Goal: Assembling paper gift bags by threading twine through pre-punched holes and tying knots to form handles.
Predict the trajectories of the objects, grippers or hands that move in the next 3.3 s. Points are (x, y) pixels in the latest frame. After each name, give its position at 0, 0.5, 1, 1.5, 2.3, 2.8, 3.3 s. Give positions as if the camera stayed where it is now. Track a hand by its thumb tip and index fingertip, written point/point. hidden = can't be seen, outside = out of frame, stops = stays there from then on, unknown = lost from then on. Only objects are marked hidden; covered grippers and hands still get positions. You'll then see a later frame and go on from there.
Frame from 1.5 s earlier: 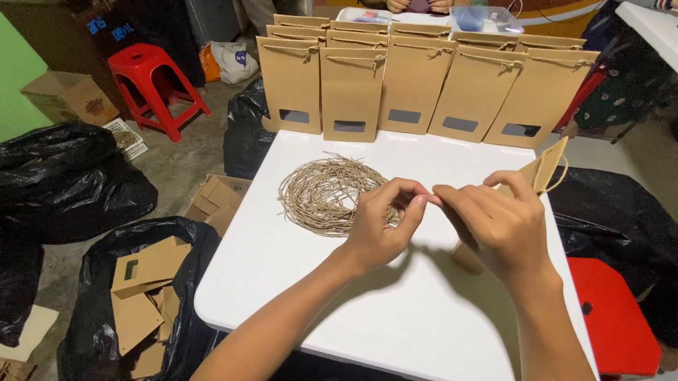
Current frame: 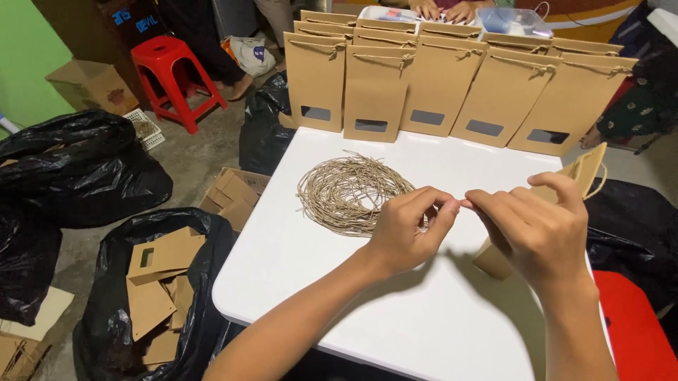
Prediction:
brown paper gift bag: (551, 201) (551, 195) (558, 196) (558, 205) (529, 233) (520, 229) (525, 227)
piece of twine: (460, 202) (467, 204) (458, 195) (492, 290) (565, 337) (545, 267) (529, 262)
left hand: (453, 205)/(457, 210) (460, 211)/(462, 219) (460, 215)/(454, 186) (522, 246)/(558, 218) (549, 250)/(556, 246) (533, 259)/(539, 245) (553, 266)/(553, 245)
right hand: (472, 191)/(474, 199) (477, 195)/(485, 198) (479, 189)/(479, 195) (509, 291)/(505, 278) (566, 311)/(541, 306) (553, 298)/(547, 319) (506, 305)/(497, 305)

